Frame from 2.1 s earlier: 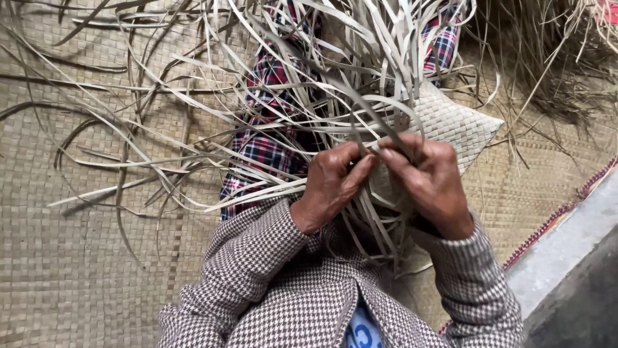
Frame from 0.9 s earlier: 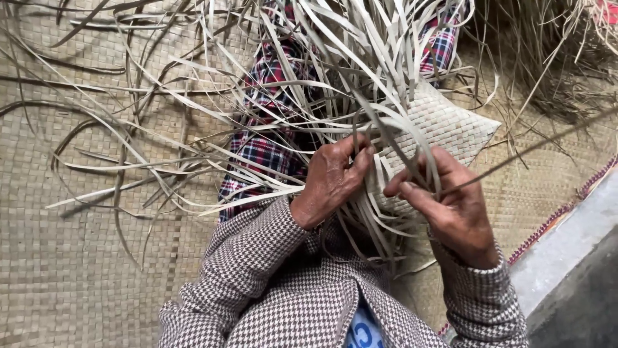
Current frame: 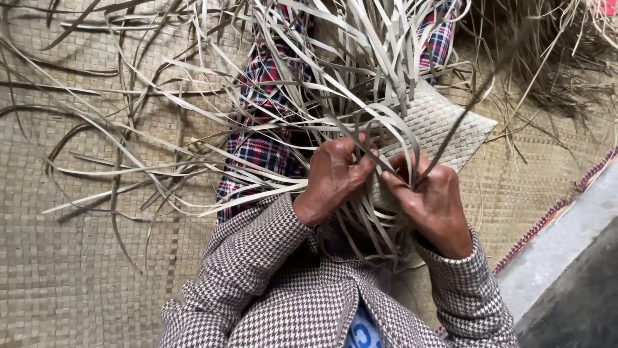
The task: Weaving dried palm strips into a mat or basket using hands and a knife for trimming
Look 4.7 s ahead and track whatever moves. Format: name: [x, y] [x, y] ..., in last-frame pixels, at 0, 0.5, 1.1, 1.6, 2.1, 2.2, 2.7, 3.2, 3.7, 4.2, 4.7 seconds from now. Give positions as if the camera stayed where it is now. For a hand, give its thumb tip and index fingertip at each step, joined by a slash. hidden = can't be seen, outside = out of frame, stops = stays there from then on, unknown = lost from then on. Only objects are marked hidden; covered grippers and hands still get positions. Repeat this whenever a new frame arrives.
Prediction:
partly woven palm-strip basket: [421, 141] [423, 140] [423, 141] [427, 150] [421, 152] [421, 149] [424, 149] [427, 164] [420, 155] [439, 161] [431, 160]
left hand: [375, 150]/[369, 157] [383, 152]/[378, 160] [384, 154]/[386, 147] [385, 152]/[383, 157] [382, 149]/[381, 156] [384, 147]/[380, 156] [379, 149]/[372, 154] [359, 0]/outside outside [364, 132]/[359, 149] [391, 158]/[383, 162]
right hand: [377, 180]/[380, 174] [382, 155]/[387, 152] [383, 141]/[390, 143] [400, 197]/[399, 172] unknown

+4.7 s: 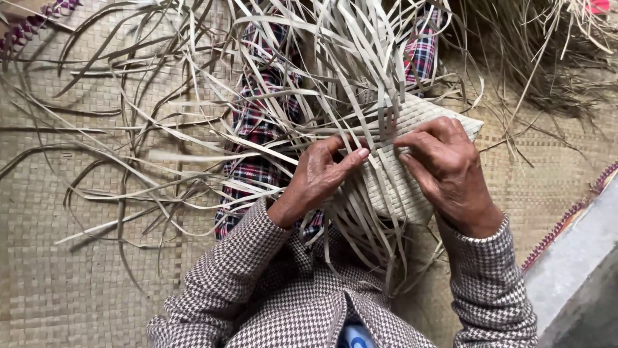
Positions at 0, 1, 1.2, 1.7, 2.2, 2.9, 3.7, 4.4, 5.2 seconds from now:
partly woven palm-strip basket: [406, 155] [404, 153] [404, 152] [405, 151] [411, 151] [399, 149] [396, 149] stops
left hand: [365, 155]/[361, 161] [372, 154]/[360, 125] [378, 150]/[347, 92] [381, 146]/[345, 91] [403, 159]/[391, 152] [141, 170]/[124, 208] [338, 155]/[336, 161] [344, 165]/[340, 177] [343, 165]/[340, 175]
right hand: [398, 156]/[396, 145] [381, 152]/[385, 146] [435, 123]/[448, 126] unknown

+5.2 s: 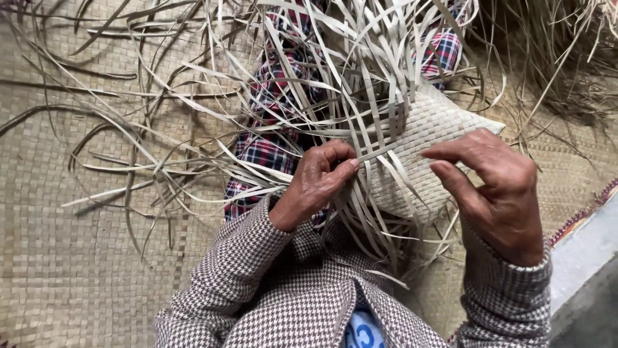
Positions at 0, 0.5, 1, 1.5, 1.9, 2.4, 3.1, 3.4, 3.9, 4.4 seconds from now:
left hand: [359, 163]/[356, 173] [354, 162]/[358, 162] [360, 158]/[363, 162] [359, 154]/[361, 161] [365, 157]/[363, 162] [363, 161]/[369, 159] [367, 150]/[367, 158] [371, 151]/[374, 154] [376, 153]/[371, 161] [374, 158]/[370, 165]
right hand: [427, 160]/[425, 152] [367, 155]/[371, 160] [375, 212]/[368, 207] [367, 181]/[374, 186] [358, 132]/[363, 154] [378, 139]/[373, 139] [408, 204]/[406, 198] [382, 174]/[387, 176] [388, 152]/[379, 147] [371, 140]/[379, 140]

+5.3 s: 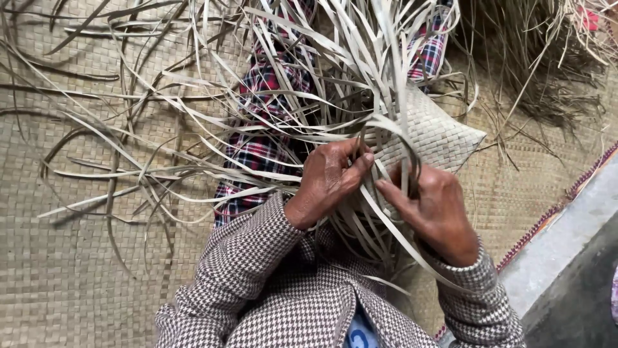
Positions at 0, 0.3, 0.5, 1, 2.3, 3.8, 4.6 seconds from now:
partly woven palm-strip basket: [411, 147] [409, 148] [409, 150] [413, 152] [427, 161] [419, 162] [419, 158]
left hand: [371, 155]/[369, 163] [376, 157]/[372, 167] [374, 157]/[366, 166] [380, 160]/[379, 147] [329, 14]/[328, 9] [391, 151]/[360, 161] [387, 151]/[380, 132]
right hand: [383, 184]/[398, 190] [385, 167]/[383, 171] [386, 153]/[385, 148] [381, 151]/[375, 149] [421, 272]/[408, 264] [413, 153]/[410, 149] [398, 142]/[401, 139]

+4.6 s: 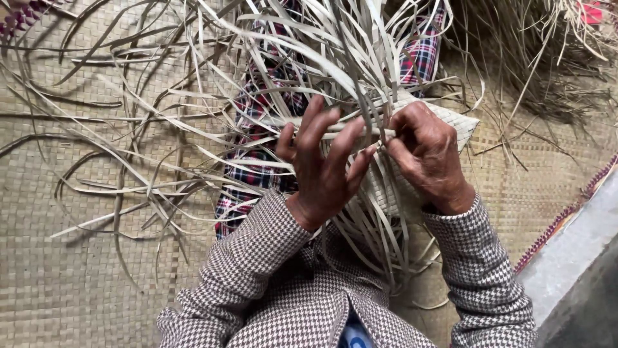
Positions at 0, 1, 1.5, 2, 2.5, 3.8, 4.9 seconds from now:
left hand: [373, 146]/[363, 128] [378, 134]/[376, 135] [193, 177]/[211, 181] [230, 150]/[235, 153] [374, 143]/[362, 150] [359, 160]/[354, 170] [349, 160]/[348, 172]
right hand: [386, 137]/[387, 134] [605, 136]/[606, 130] [409, 132]/[429, 103] [416, 131]/[439, 105] [408, 136]/[435, 108] [416, 135]/[442, 110] [375, 181]/[372, 157]

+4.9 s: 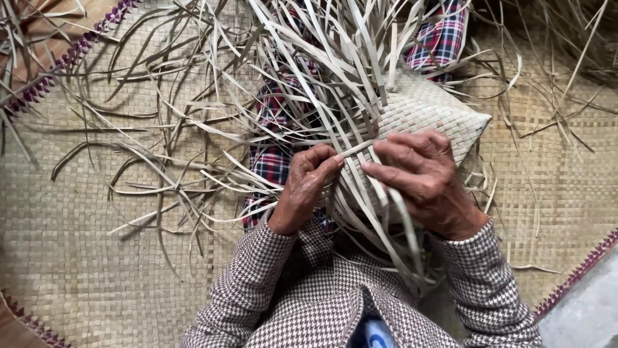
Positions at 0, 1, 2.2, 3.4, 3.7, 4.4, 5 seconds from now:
left hand: [341, 162]/[342, 173] [347, 160]/[342, 177] [343, 160]/[344, 167] [342, 155]/[346, 160] [344, 152]/[346, 161] [348, 156]/[351, 157] [354, 152]/[357, 153]
right hand: [370, 181]/[364, 157] [364, 167]/[360, 148] [326, 159]/[332, 155] [352, 176]/[352, 181] [341, 150]/[336, 149] [342, 146]/[346, 145] [371, 193]/[369, 181]

